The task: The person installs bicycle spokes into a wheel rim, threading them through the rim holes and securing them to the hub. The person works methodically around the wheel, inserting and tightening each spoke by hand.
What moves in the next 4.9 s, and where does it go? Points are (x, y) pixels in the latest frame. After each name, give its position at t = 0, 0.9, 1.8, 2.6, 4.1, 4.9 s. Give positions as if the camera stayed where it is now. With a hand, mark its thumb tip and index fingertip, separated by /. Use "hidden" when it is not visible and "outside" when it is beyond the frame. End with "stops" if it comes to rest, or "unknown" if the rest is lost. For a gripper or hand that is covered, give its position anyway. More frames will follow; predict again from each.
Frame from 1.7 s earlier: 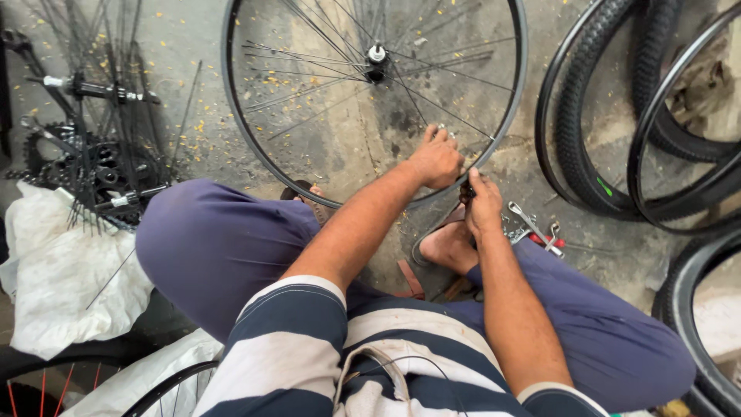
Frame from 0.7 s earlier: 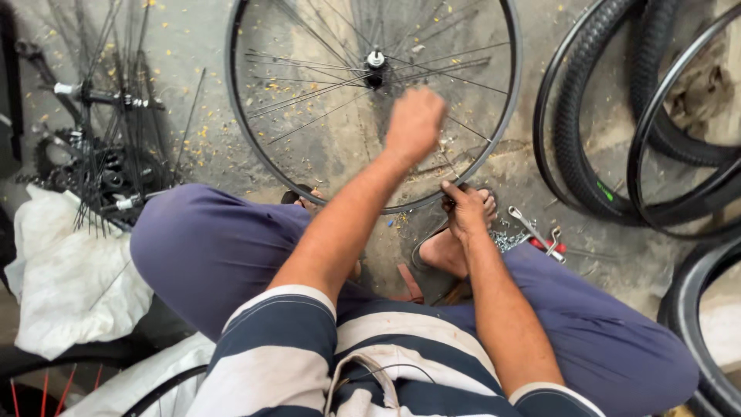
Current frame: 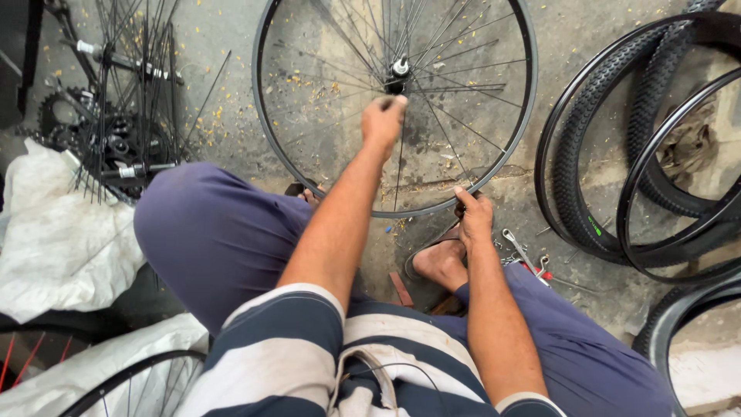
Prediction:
black bicycle wheel with hub and spokes: (396, 75) (393, 77) (389, 97) (386, 110) (385, 116) (386, 107)
handful of silver spoke nipples: hidden hidden (484, 209) (487, 225) hidden hidden
left hand: (402, 93)/(400, 95) (345, 116)/(334, 109) (462, 192)/(458, 195) (471, 189)/(467, 191) (473, 187)/(467, 192) (466, 188)/(453, 186)
right hand: (459, 186)/(460, 191) (458, 186)/(456, 193) (498, 189)/(487, 190) (491, 213)/(493, 211) (476, 207)/(483, 201) (464, 205)/(470, 196)

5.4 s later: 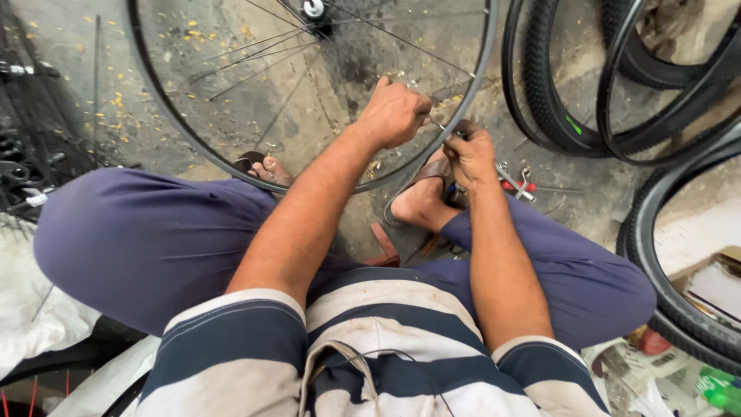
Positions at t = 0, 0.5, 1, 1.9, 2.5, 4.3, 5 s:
black bicycle wheel with hub and spokes: (314, 23) (314, 12) (328, 5) (319, 9) (323, 7) (309, 11) (309, 6)
left hand: (427, 122)/(423, 121) (437, 123)/(435, 118) (437, 116)/(436, 111) (430, 118)/(426, 114) (434, 109)/(432, 104) outside (421, 117)/(421, 110)
right hand: (442, 134)/(443, 123) (443, 130)/(441, 126) (444, 120)/(444, 114) (432, 123)/(432, 115) (456, 98)/(442, 112) (469, 108)/(447, 116) (442, 111)/(431, 105)

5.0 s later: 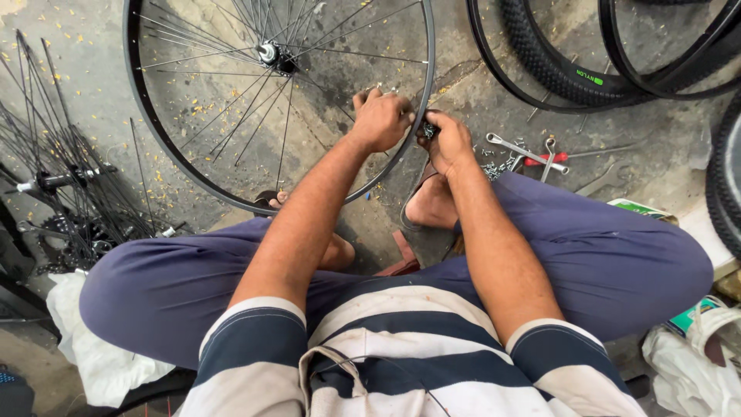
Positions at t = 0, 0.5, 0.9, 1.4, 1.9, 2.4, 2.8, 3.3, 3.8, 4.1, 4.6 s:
black bicycle wheel with hub and spokes: (278, 56) (279, 62) (290, 88) (308, 85) (322, 93) (322, 96) (316, 90) (310, 85) (307, 82) (303, 72) (296, 56)
handful of silver spoke nipples: (430, 130) (442, 139) (452, 146) (464, 156) (460, 140) (459, 142) (457, 140) (452, 140) (449, 140) (446, 136) hidden
left hand: (410, 120)/(410, 113) (368, 102)/(336, 100) (390, 147)/(392, 152) (424, 122)/(422, 129) (437, 123)/(433, 127) (436, 124)/(432, 131) (433, 123)/(431, 129) (428, 122)/(427, 119) (425, 122)/(423, 120) (412, 120)/(404, 121) (412, 127)/(411, 123)
right hand: (429, 108)/(417, 106) (417, 117)/(412, 111) (424, 114)/(426, 115) (452, 136)/(451, 133) (445, 141)/(448, 131) (442, 142)/(447, 134) (438, 139)/(445, 133) (434, 142)/(438, 133) (430, 142)/(433, 133) (431, 139)/(432, 126) (436, 138)/(436, 123)

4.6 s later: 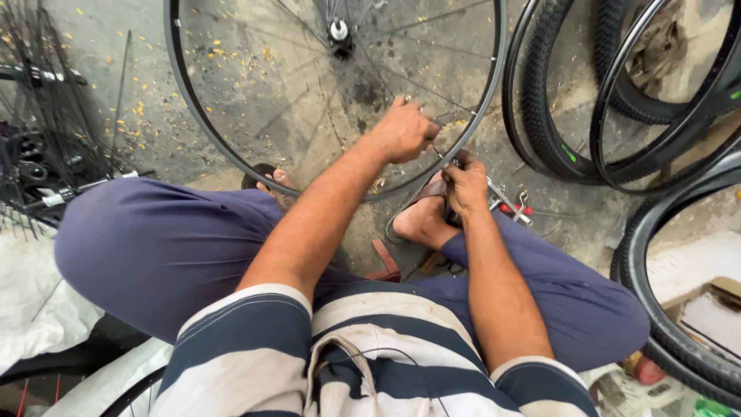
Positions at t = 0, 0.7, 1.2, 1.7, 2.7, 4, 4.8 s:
black bicycle wheel with hub and spokes: (338, 39) (347, 37) (346, 38) (349, 36) (347, 41) (343, 42) (352, 48)
left hand: (426, 146)/(425, 142) (446, 141)/(448, 135) (448, 139)/(445, 136) (445, 141)/(442, 135) (453, 141)/(450, 136) outside outside
right hand: (442, 163)/(445, 149) (451, 145)/(452, 137) (453, 145)/(453, 134) (454, 146)/(453, 136) (464, 144)/(459, 135) (466, 135)/(454, 139) (478, 139)/(458, 145)

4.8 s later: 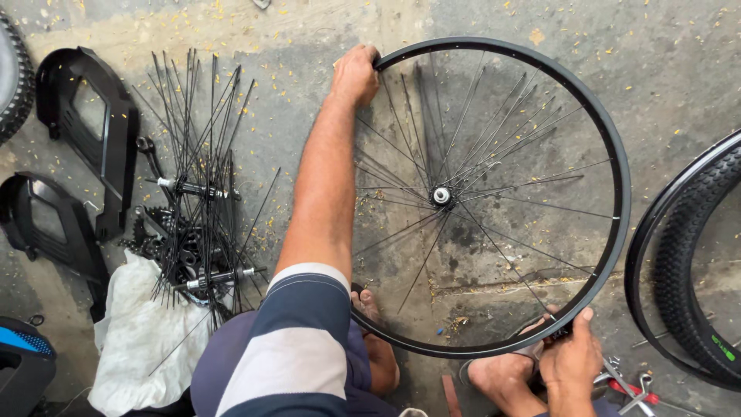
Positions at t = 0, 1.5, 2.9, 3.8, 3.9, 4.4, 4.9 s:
black bicycle wheel with hub and spokes: (461, 197) (450, 200) (444, 201) (437, 191) (422, 192) (439, 192) (440, 195)
left hand: (372, 67)/(379, 58) (459, 41)/(476, 37) (522, 65)/(541, 63) (590, 190)/(602, 182) (561, 261)/(566, 256) (538, 301)/(536, 292) (538, 302)/(534, 289)
right hand: (592, 311)/(565, 308) (582, 316)/(556, 310) (576, 316)/(549, 310) (570, 317)/(544, 319) (571, 316)/(545, 316) (573, 300)/(543, 299) (569, 293)/(540, 297)

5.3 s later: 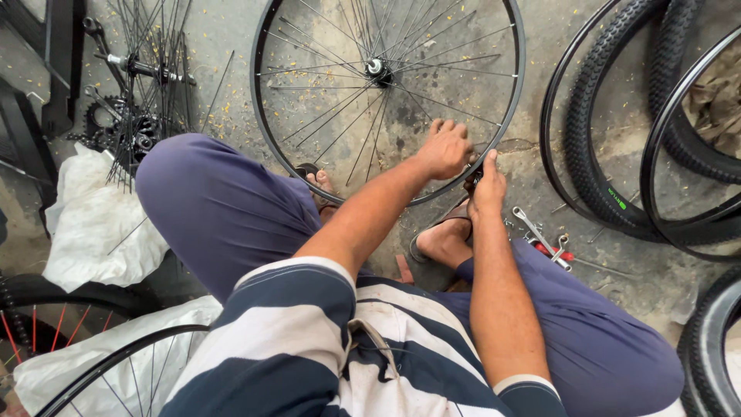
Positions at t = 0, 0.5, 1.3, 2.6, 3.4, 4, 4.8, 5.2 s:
black bicycle wheel with hub and spokes: (384, 71) (384, 71) (387, 64) (393, 68) (390, 64) (386, 65) (383, 76) (383, 94)
left hand: (473, 153)/(470, 146) (387, 127)/(383, 120) (363, 129)/(365, 125) (353, 55)/(356, 52) (367, 104)/(360, 101) (439, 133)/(427, 134) (465, 160)/(464, 164) (474, 161)/(475, 165)
right hand: (496, 151)/(475, 162) (458, 165)/(450, 185) (447, 158)/(450, 183) (446, 171)/(442, 189) (436, 167)/(434, 184) (427, 157)/(437, 175) (499, 186)/(500, 178) (504, 186)/(503, 182)

